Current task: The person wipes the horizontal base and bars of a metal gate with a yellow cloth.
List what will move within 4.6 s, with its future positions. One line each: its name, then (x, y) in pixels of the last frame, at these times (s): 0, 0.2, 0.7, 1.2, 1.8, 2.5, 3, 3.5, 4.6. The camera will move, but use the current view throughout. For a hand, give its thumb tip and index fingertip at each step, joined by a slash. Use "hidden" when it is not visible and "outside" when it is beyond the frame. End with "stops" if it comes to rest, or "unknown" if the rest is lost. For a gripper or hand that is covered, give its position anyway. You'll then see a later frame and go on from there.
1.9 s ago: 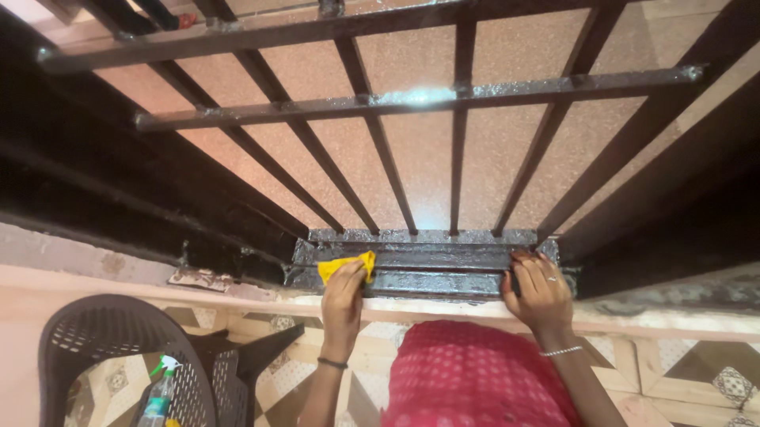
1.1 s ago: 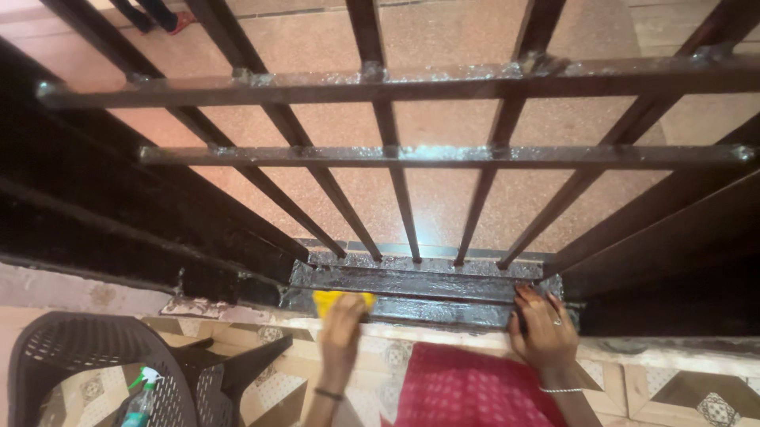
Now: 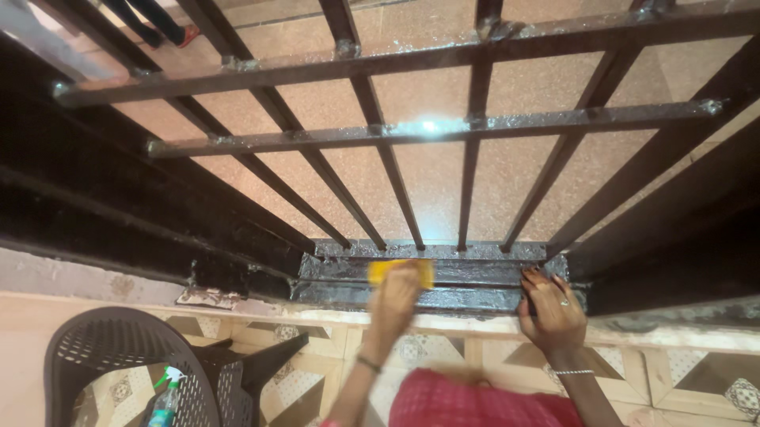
yellow cloth: (401, 273) (345, 272) (384, 272) (471, 294) (488, 288) (464, 286) (421, 277) (358, 275) (348, 273)
left hand: (412, 283)/(413, 271) (372, 279)/(369, 263) (397, 284)/(399, 271) (463, 308)/(474, 295) (485, 303)/(495, 286) (466, 301)/(473, 291) (431, 292)/(433, 272) (406, 286)/(389, 265) (371, 280)/(365, 267)

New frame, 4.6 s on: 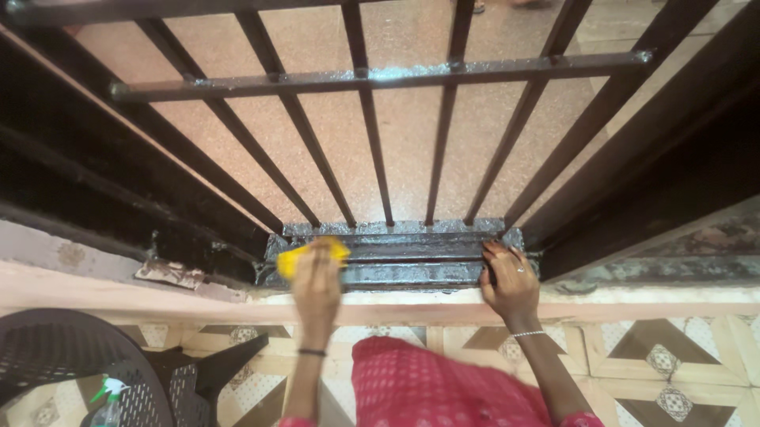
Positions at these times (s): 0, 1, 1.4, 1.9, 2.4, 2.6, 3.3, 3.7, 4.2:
yellow cloth: (312, 255) (384, 255) (307, 259) (377, 258) (416, 257) (345, 252) (331, 258) (360, 273) (386, 271)
left hand: (336, 260)/(329, 248) (409, 267)/(391, 238) (345, 265)/(320, 239) (405, 275)/(382, 244) (430, 276)/(411, 246) (369, 264)/(351, 236) (356, 266)/(351, 243) (365, 287)/(371, 261) (387, 282)/(392, 262)
right hand: (487, 267)/(486, 254) (488, 267)/(481, 246) (489, 267)/(482, 247) (488, 267)/(481, 247) (487, 268)/(480, 249) (485, 267)/(478, 247) (455, 276)/(464, 243) (454, 279)/(461, 246) (454, 280)/(461, 248)

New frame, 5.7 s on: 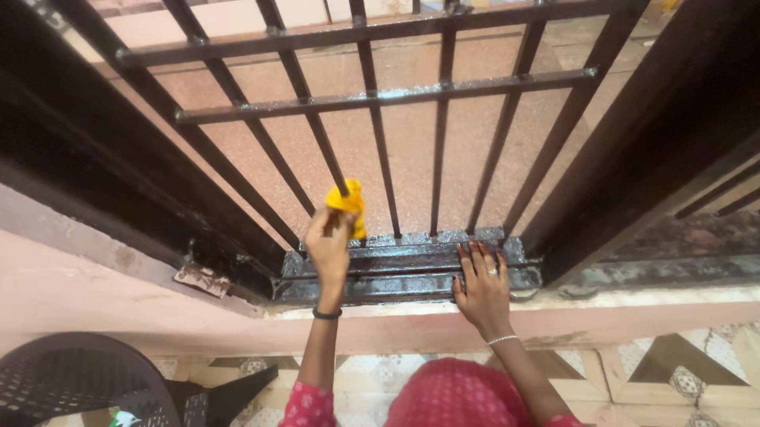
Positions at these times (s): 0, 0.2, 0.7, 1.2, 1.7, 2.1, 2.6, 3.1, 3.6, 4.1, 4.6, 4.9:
yellow cloth: (348, 206) (341, 190) (277, 196) (309, 219) (322, 231) (346, 192) (355, 204) (396, 178) (351, 267) (445, 259) (374, 265) (436, 264)
left hand: (353, 211)/(345, 199) (349, 202)/(339, 193) (289, 212)/(281, 206) (310, 230)/(302, 225) (322, 230)/(309, 222) (341, 202)/(336, 193) (353, 208)/(345, 207) (392, 190)/(385, 186) (352, 269)/(344, 261) (438, 271)/(437, 258) (391, 280)/(381, 257) (421, 280)/(421, 258)
right hand: (457, 275)/(461, 245) (457, 276)/(461, 246) (456, 275)/(460, 245) (456, 276)/(463, 249) (457, 278)/(462, 249) (456, 280)/(462, 249) (457, 279)/(462, 248) (457, 280)/(462, 250) (455, 280)/(461, 250) (453, 280)/(466, 248) (448, 285)/(456, 254) (428, 299)/(438, 255)

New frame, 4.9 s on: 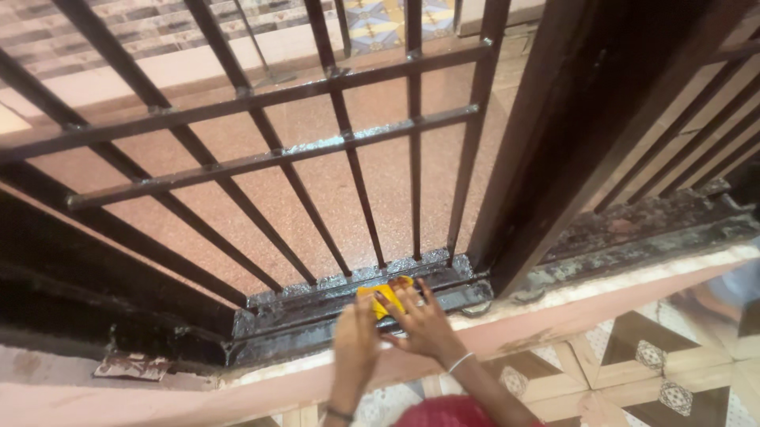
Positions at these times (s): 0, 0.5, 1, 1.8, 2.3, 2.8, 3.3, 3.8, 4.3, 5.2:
yellow cloth: (382, 298) (378, 288) (406, 281) (349, 287) (348, 299) (356, 303) (261, 331) (321, 323) (380, 301) (282, 324)
left hand: (370, 317)/(366, 295) (315, 327)/(293, 304) (294, 325)/(275, 307) (293, 323)/(285, 307) (337, 321)/(333, 300) (362, 313)/(354, 302) (278, 341)/(275, 323) (320, 321)/(313, 316) (385, 317)/(385, 299) (294, 332)/(288, 316)
right hand: (380, 334)/(382, 288) (357, 334)/(389, 292) (373, 332)/(404, 277) (334, 331)/(363, 280) (372, 332)/(375, 288) (393, 326)/(403, 280) (390, 324)/(401, 279) (391, 327)/(407, 278) stops

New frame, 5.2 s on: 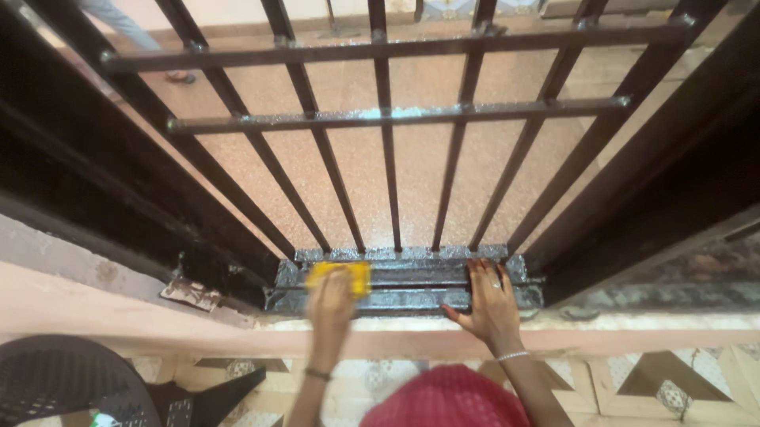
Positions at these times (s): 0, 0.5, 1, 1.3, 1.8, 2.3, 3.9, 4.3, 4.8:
yellow cloth: (340, 278) (448, 274) (388, 272) (413, 289) (417, 272) (483, 274) (401, 267) (337, 269) (430, 273)
left hand: (349, 288)/(347, 271) (452, 296)/(454, 275) (399, 287)/(399, 270) (374, 290)/(374, 272) (324, 289)/(315, 269) (322, 287)/(313, 268) (407, 279)/(406, 266) (341, 290)/(348, 266) (428, 285)/(432, 272)
right hand: (441, 305)/(473, 260) (448, 303)/(470, 260) (436, 314)/(456, 268) (426, 320)/(437, 277) (416, 297)/(443, 269) (488, 303)/(491, 298) (488, 294)/(485, 276) stops

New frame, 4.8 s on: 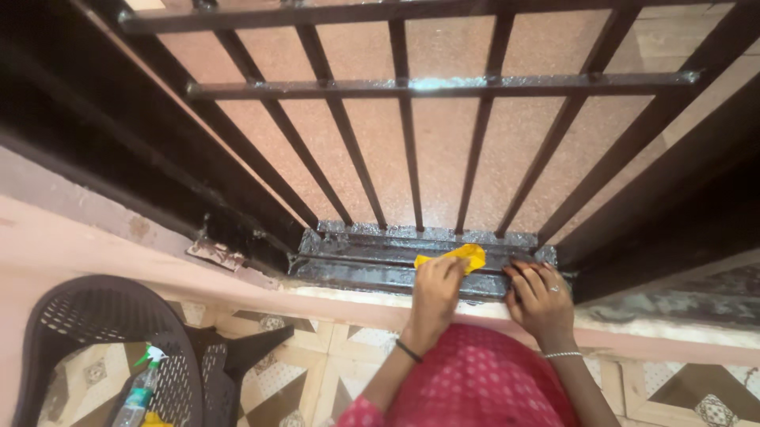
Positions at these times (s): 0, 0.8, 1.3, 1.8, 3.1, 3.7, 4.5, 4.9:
yellow cloth: (456, 260) (326, 178) (262, 188) (298, 218) (363, 195) (377, 168) (418, 190) (426, 228)
left hand: (452, 272)/(458, 259) (328, 183)/(317, 183) (276, 194)/(259, 196) (306, 220)/(294, 226) (366, 188)/(349, 179) (364, 178)/(340, 156) (417, 192)/(401, 171) (417, 227)/(409, 215)

